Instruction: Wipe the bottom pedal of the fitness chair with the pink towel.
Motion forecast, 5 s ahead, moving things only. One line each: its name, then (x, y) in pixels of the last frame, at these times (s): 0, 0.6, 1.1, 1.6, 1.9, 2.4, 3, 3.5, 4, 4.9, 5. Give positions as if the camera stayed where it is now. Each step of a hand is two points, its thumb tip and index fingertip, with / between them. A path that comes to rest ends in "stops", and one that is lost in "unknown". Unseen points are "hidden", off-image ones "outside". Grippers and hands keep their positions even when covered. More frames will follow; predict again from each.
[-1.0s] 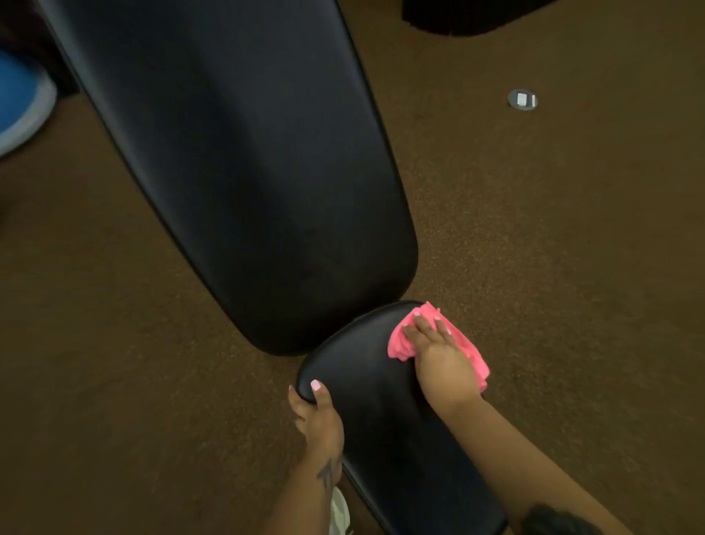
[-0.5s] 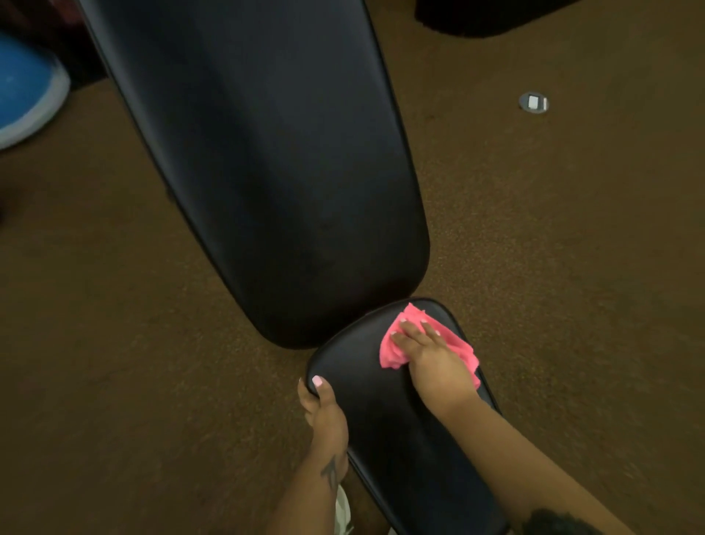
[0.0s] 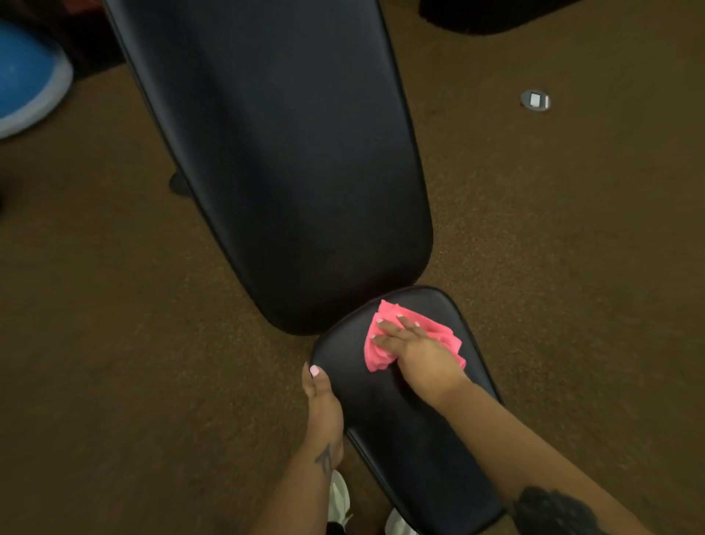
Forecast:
pink towel: (412, 339) (412, 368) (405, 401) (400, 412) (413, 401) (435, 413) (446, 432) (464, 479) (459, 512) (473, 485) (473, 499)
left hand: (315, 362)/(306, 363) (309, 377)/(329, 382) (309, 381)/(335, 384) (313, 382)/(338, 387) (318, 387)/(337, 391) (330, 403)/(350, 400) (334, 410)/(351, 405) (346, 426)/(356, 418) (365, 444)/(340, 423) (374, 445)/(342, 425) (375, 445)/(342, 425)
right hand: (400, 352)/(370, 328) (403, 387)/(371, 351) (395, 414)/(360, 383) (385, 428)/(351, 393) (398, 412)/(366, 376) (426, 426)/(389, 388) (434, 444)/(399, 408) (455, 494)/(417, 444) (448, 526)/(411, 473) (460, 497)/(431, 443) (459, 520)/(424, 467)

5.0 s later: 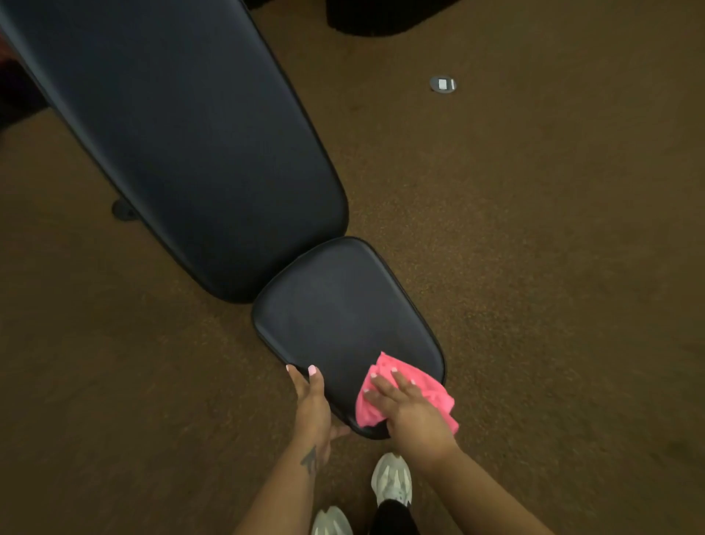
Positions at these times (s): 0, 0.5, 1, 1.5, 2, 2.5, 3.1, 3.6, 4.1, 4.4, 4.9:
pink towel: (405, 394) (415, 359) (421, 341) (417, 341) (384, 353) (391, 321) (377, 282) (370, 272) (365, 255) (363, 269) (357, 264)
left hand: (312, 364)/(287, 362) (315, 362)/(286, 361) (320, 361)/(285, 359) (320, 359)/(285, 361) (333, 332)/(347, 362) (369, 300)/(379, 297) (354, 257)/(352, 262) (346, 261)/(315, 263) (353, 239)/(351, 243) (351, 256)/(336, 259) (353, 285)/(350, 246)
right hand: (396, 413)/(362, 379) (406, 371)/(373, 343) (410, 348)/(384, 321) (402, 362)/(384, 323) (394, 353)/(372, 319) (390, 324)/(400, 278) (374, 276)/(380, 271) (380, 260)/(385, 257) (359, 239)/(355, 234) (364, 268)/(373, 255) (353, 285)/(351, 258)

